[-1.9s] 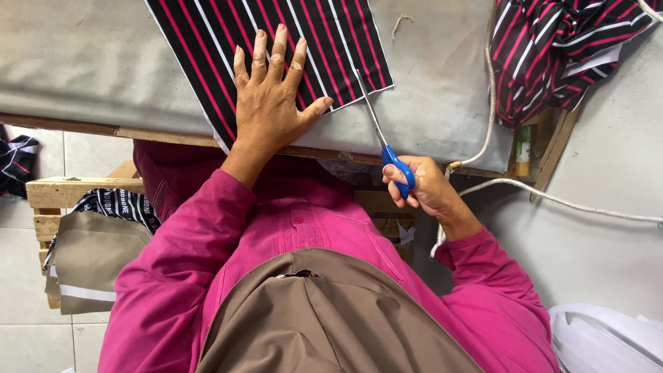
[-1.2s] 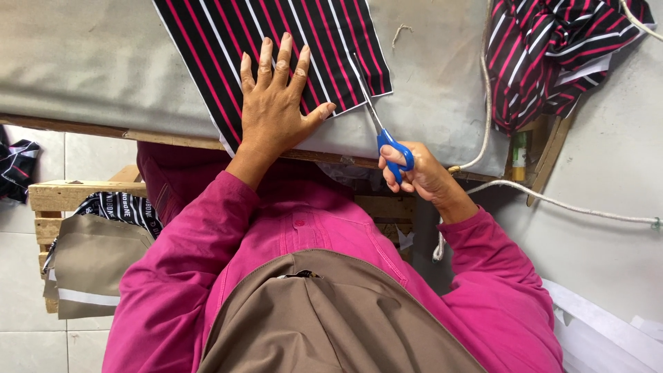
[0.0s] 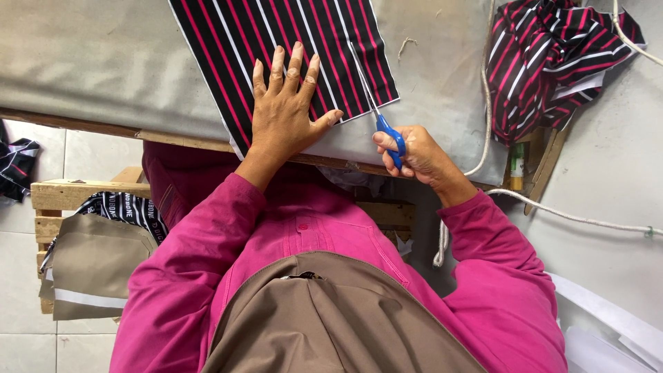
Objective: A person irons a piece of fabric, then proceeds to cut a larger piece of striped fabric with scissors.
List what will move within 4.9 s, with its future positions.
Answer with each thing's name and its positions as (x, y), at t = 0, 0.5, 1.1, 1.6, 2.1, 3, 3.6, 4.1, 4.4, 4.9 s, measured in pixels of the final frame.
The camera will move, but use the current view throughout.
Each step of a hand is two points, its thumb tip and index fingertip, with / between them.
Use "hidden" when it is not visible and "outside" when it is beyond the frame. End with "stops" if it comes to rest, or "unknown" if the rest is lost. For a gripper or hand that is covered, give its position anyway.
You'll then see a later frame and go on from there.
blue-handled scissors: (379, 116) (366, 106) (359, 91) (355, 77) (350, 60) (346, 55) (338, 39) (328, 14) (324, 3) outside
right hand: (375, 134)/(382, 149) (369, 123)/(377, 139) (364, 104)/(368, 125) (360, 87)/(365, 110) (352, 68)/(359, 94) (350, 63)/(359, 87) (340, 44)/(350, 70) (333, 25)/(346, 53) (328, 21)/(345, 43) (331, 16)/(347, 35)

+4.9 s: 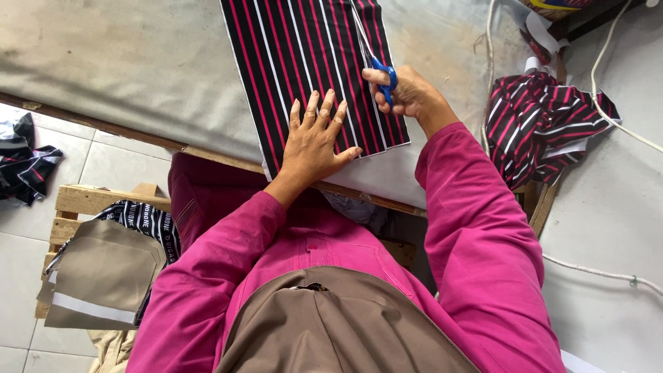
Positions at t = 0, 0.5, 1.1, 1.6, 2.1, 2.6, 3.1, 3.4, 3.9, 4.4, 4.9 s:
blue-handled scissors: (373, 57) (447, 54) (487, 65) (487, 65) (487, 65) (487, 65) (487, 65) (487, 65) (460, 63) (425, 114) (393, 154)
long striped fabric panel: (314, 79) (314, 79) (329, 78) (339, 121) (331, 113) (333, 119) (326, 112) (321, 112) (311, 117) stops
left hand: (362, 150)/(346, 102) (357, 154)/(345, 108) (307, 171)/(299, 170) (322, 245)/(318, 242) (283, 140)/(268, 132) (324, 134)/(327, 122) (323, 82)/(317, 86) (241, 34)/(236, 33) (370, 100)/(366, 65) (346, 70)/(339, 40) (346, 94)/(341, 64)
right hand: (362, 71)/(373, 87) (429, 82)/(435, 83) (428, 149)/(429, 149) (463, 210)/(459, 205) (348, 201)/(360, 207) (434, 190)/(450, 186) (438, 206)/(441, 208) (462, 99)/(462, 90) (453, 75)/(472, 60) (435, 173)/(414, 181) (387, 209)/(384, 216)

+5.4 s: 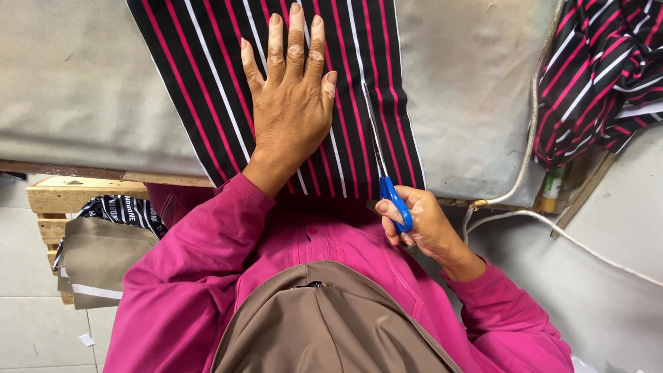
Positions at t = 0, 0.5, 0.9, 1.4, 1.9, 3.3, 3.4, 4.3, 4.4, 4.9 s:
blue-handled scissors: (382, 171) (375, 147) (374, 136) (370, 121) (366, 99) (363, 40) (362, 36) outside stops
long striped fabric panel: (288, 98) (288, 98) (288, 98) (288, 98) (288, 98) (288, 98) (288, 98) (295, 49) (293, 51) (281, 59)
left hand: (334, 70)/(318, 18) (332, 70)/(317, 19) (332, 71)/(317, 20) (331, 72)/(316, 18) (331, 74)/(315, 20) (332, 74)/(314, 18) (332, 74)/(314, 18) (226, 86)/(184, 51) (210, 92)/(170, 82) (241, 143)/(198, 107)
right hand: (379, 204)/(386, 213) (375, 180)/(376, 191) (376, 168)/(370, 181) (373, 151)/(370, 170) (363, 127)/(362, 151) (348, 65)/(352, 97) (343, 60)/(351, 91) (472, 84)/(505, 62) (420, 122)/(436, 116) (372, 176)/(387, 170)

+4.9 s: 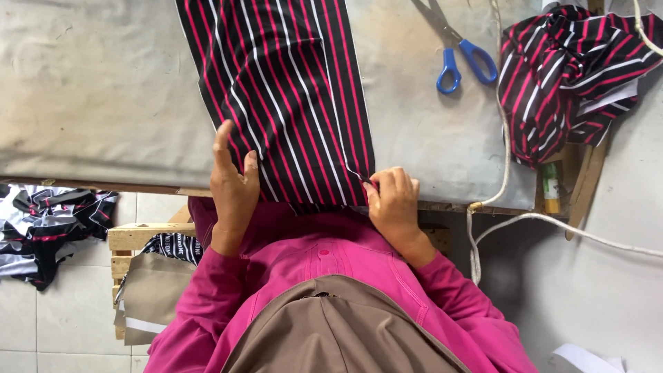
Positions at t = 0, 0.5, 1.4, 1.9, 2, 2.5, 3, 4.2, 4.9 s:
blue-handled scissors: (454, 41) (454, 41) (454, 41) (454, 41) (454, 41) (454, 41) (458, 65) (449, 146) (432, 166)
long striped fabric panel: (285, 104) (308, 134) (303, 68) (304, 64) (302, 65) (308, 109) (314, 126) (309, 119) (309, 119)
left hand: (253, 154)/(223, 124) (295, 236)/(293, 209) outside outside outside (309, 58)/(297, 32) (380, 196)/(376, 193) (385, 195)/(396, 162) (379, 124)/(390, 84)
right hand: (363, 185)/(375, 178) (421, 246)/(417, 233) (407, 132)/(407, 126) (412, 122)/(409, 116) (410, 123)/(408, 117) (451, 74)/(477, 47) (453, 82)/(464, 67) (455, 183)/(441, 185) (445, 195)/(418, 201)

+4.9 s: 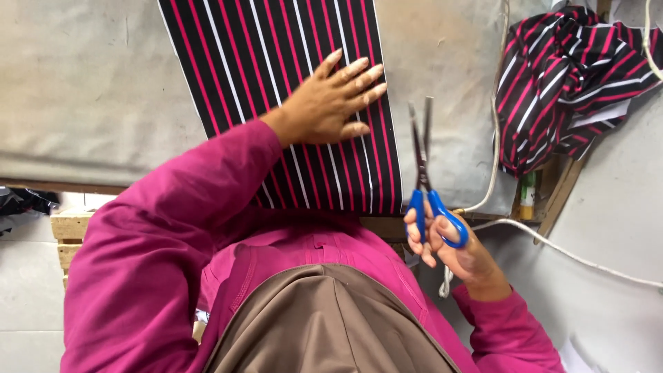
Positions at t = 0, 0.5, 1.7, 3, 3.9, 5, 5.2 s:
blue-handled scissors: (425, 181) (424, 191) (369, 171) (360, 136) (355, 108) (351, 101) (349, 91)
left hand: (373, 131)/(386, 84) (290, 21)/outside (321, 89)/(315, 49) (320, 88)/(307, 46) stops
right hand: (438, 219)/(407, 217) (432, 230)/(404, 225) (373, 200)/(367, 212) (358, 161)/(359, 176) (351, 131)/(353, 152) (348, 126)/(351, 144) (346, 113)/(347, 133)

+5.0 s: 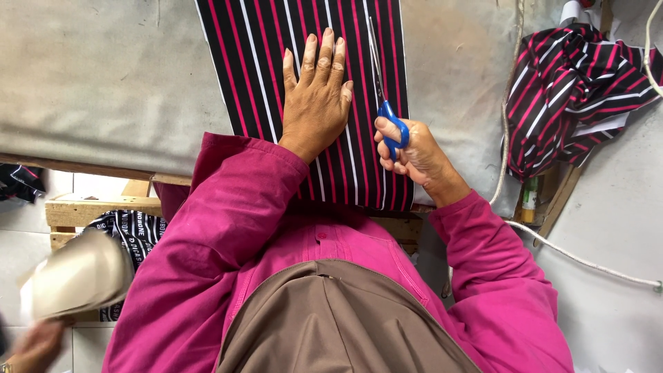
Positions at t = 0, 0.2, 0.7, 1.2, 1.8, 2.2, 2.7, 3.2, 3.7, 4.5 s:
blue-handled scissors: (382, 95) (382, 85) (381, 73) (383, 69) (378, 58) (379, 50) (379, 45) (392, 81) outside outside
right hand: (377, 120)/(378, 138) (378, 106)/(375, 127) (376, 94)/(375, 117) (379, 87)/(374, 112) (372, 78)/(371, 103) (372, 67)/(370, 94) (371, 65)/(371, 87) (393, 101)/(387, 119) (414, 34)/(456, 2) (374, 44)/(417, 6)

